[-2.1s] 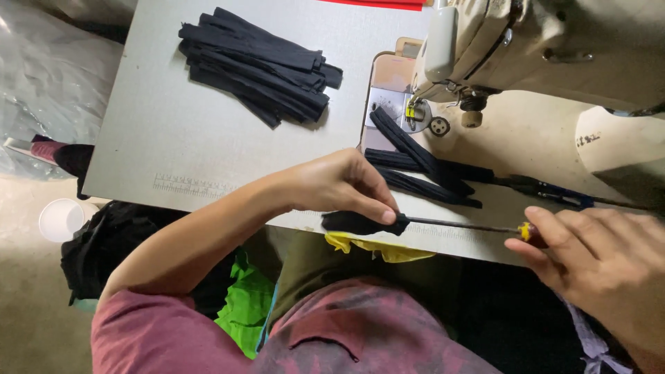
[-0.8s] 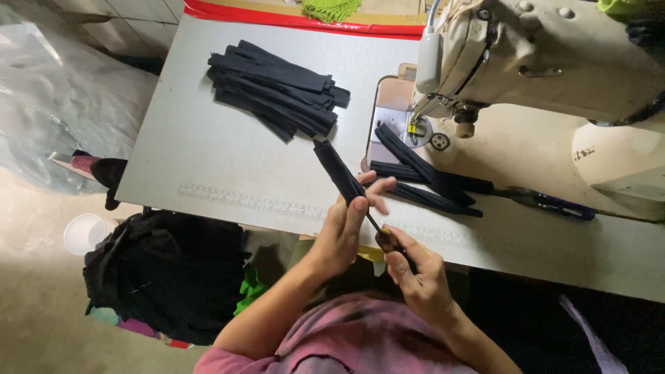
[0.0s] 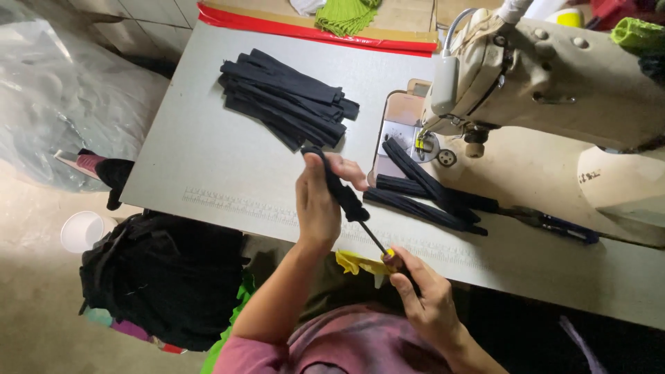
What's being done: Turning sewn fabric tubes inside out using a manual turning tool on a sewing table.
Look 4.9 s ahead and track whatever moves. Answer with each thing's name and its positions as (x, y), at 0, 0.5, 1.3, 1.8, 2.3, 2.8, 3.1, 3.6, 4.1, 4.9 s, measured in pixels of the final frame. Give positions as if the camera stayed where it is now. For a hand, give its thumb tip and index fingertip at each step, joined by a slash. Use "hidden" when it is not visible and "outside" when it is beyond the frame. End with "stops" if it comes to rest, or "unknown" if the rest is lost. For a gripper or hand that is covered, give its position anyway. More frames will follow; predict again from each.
screwdriver with yellow and black handle: (383, 250) (431, 256) (590, 273) (554, 235) (463, 209) (484, 186) (472, 177) (471, 177) (421, 178) (507, 161)
black fabric tube: (337, 187) (329, 196) (448, 286) (400, 167) stops
black fabric tube: hidden hidden hidden (312, 93) (357, 205) (356, 208) (354, 208) (352, 205) (385, 193) (404, 210)
left hand: (307, 158)/(347, 173) (322, 234)/(325, 213) (392, 268)/(405, 268) (314, 98)/(315, 93) (371, 191)/(380, 194) (366, 190)/(367, 187) (367, 189)/(368, 188) (362, 184)/(364, 182) (390, 200)/(381, 195) (281, 183)/(286, 173)
right hand: (396, 278)/(393, 248) (399, 291)/(417, 290) (482, 311)/(521, 298) (475, 254)/(501, 261) (462, 263)/(465, 247) (493, 252)/(506, 224) (488, 245)/(500, 218) (490, 243)/(505, 218) (377, 225)/(406, 231) (433, 206)/(463, 224)

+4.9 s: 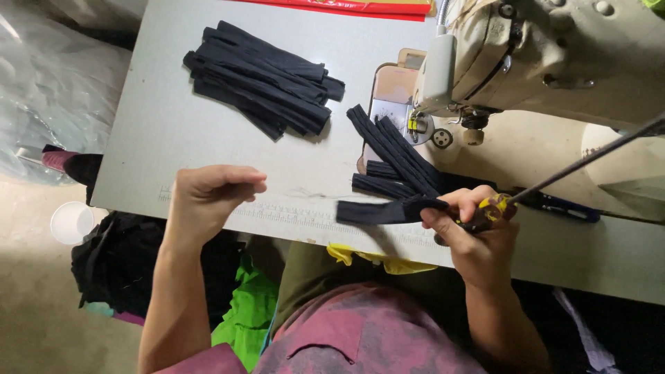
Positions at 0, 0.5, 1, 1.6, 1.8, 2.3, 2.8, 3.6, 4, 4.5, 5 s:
screwdriver with yellow and black handle: (514, 198) (513, 223) (547, 189) (552, 162) stops
blue thread snips: (556, 206) (556, 206) (556, 206) (544, 219) (549, 221) (454, 203) (442, 207) (441, 192) (489, 231) (512, 217) (512, 217)
black fabric tube: (395, 212) (398, 214) (387, 156) (400, 166) (393, 176) (411, 193) (406, 201) (394, 211) (386, 210) stops
left hand: (259, 189)/(263, 178) (357, 198)/(351, 199) (369, 161)/(345, 166) (387, 155)/(356, 167) (391, 151)/(362, 167) (408, 179)/(390, 180) (411, 183)/(392, 188) (418, 186)/(398, 188) (373, 285)/(374, 285) (375, 280)/(373, 280) (361, 216)/(371, 195)
right hand: (426, 207)/(459, 227) (447, 214)/(475, 234) (549, 211)/(567, 197) (549, 230)/(544, 204) (553, 241)/(552, 215) (444, 219)/(441, 179) (415, 208)/(427, 191) (417, 190)/(427, 184) (472, 235)/(488, 216) (387, 228)/(397, 212) (395, 215)/(405, 203)

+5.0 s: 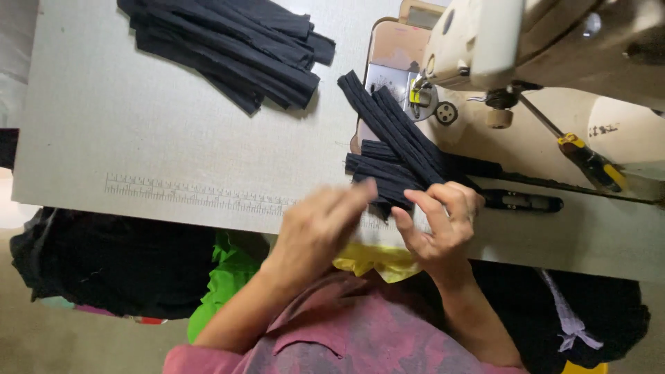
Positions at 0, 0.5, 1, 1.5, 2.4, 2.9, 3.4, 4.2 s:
screwdriver with yellow and black handle: (560, 136) (563, 137) (609, 191) (557, 230) (559, 239) (540, 240) (503, 239) (426, 234)
black fabric tube: (387, 194) (383, 225) (358, 203) (366, 214) (372, 229) (385, 245) (392, 250) (356, 154)
left hand: (361, 211)/(372, 188) (351, 243)/(346, 244) (360, 184)/(368, 172) (376, 199)/(377, 187) (391, 227)/(394, 212) (395, 243)/(415, 204) (432, 249)/(426, 249) (346, 199)/(359, 189)
right hand: (398, 208)/(409, 194) (571, 181)/(580, 153) (605, 208)/(612, 198) (550, 245)/(584, 197) (547, 253)/(582, 208) (532, 255)/(556, 220) (502, 248)/(518, 220) (440, 265)/(430, 222)

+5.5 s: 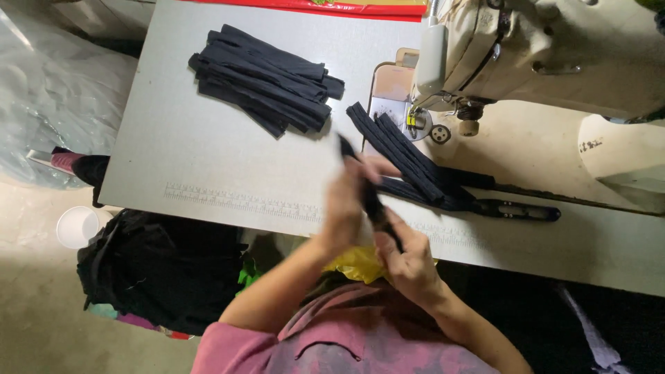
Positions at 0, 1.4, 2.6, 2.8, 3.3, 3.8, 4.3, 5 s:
screwdriver with yellow and black handle: (380, 220) (552, 248) (587, 232) (522, 240) (482, 241) (478, 211) (479, 202) (477, 199)
black fabric tube: (362, 182) (439, 244) hidden hidden hidden hidden hidden hidden
black fabric tube: hidden hidden hidden (288, 99) (320, 173) (319, 179) (335, 163) (349, 185)
left hand: (344, 161)/(378, 184) (386, 231)/(395, 230) (331, 115)/(326, 120) (307, 94)/(294, 112) (348, 204)/(345, 203) (360, 199)/(367, 173) (369, 165)/(376, 134) (366, 160)/(366, 138)
right hand: (379, 237)/(372, 211) (470, 256)/(502, 259) (610, 213)/(608, 225) (541, 221)/(544, 223) (482, 218)/(500, 227) (474, 230)/(498, 210) (480, 219)/(497, 199) (478, 212)/(499, 190)

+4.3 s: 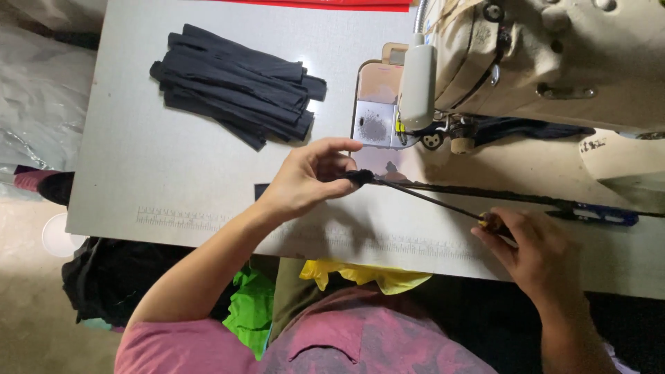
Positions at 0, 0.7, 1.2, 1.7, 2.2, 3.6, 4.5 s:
screwdriver with yellow and black handle: (475, 216) (473, 217) (476, 217) (480, 219) (483, 229) (451, 223) (401, 234)
black fabric tube: (317, 185) (335, 206) (334, 209) (334, 213) (337, 224) (368, 200) (375, 178)
left hand: (355, 185)/(361, 150) (351, 179)/(351, 152) (354, 187)/(354, 161) (376, 207)/(384, 195) (366, 213)/(368, 208) (384, 209)/(392, 201) (393, 252)/(429, 240)
right hand: (476, 234)/(494, 213) (474, 230)/(496, 207) (477, 235)/(500, 208) (486, 231)/(503, 207) (496, 243)/(506, 216) (457, 239)/(471, 214) (410, 261)/(396, 253)

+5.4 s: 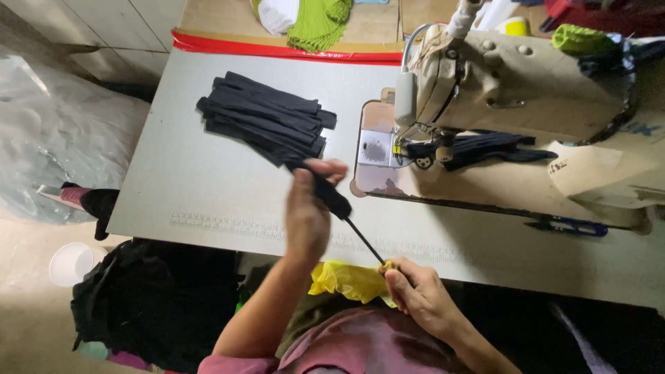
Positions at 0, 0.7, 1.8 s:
screwdriver with yellow and black handle: (381, 261) (609, 269) (472, 259)
black fabric tube: (320, 187) (497, 261) (470, 174)
left hand: (299, 172)/(328, 171) (374, 273)/(351, 280) (303, 111)/(300, 109)
right hand: (389, 272)/(377, 280) (528, 259)/(568, 271) (469, 263)/(482, 260)

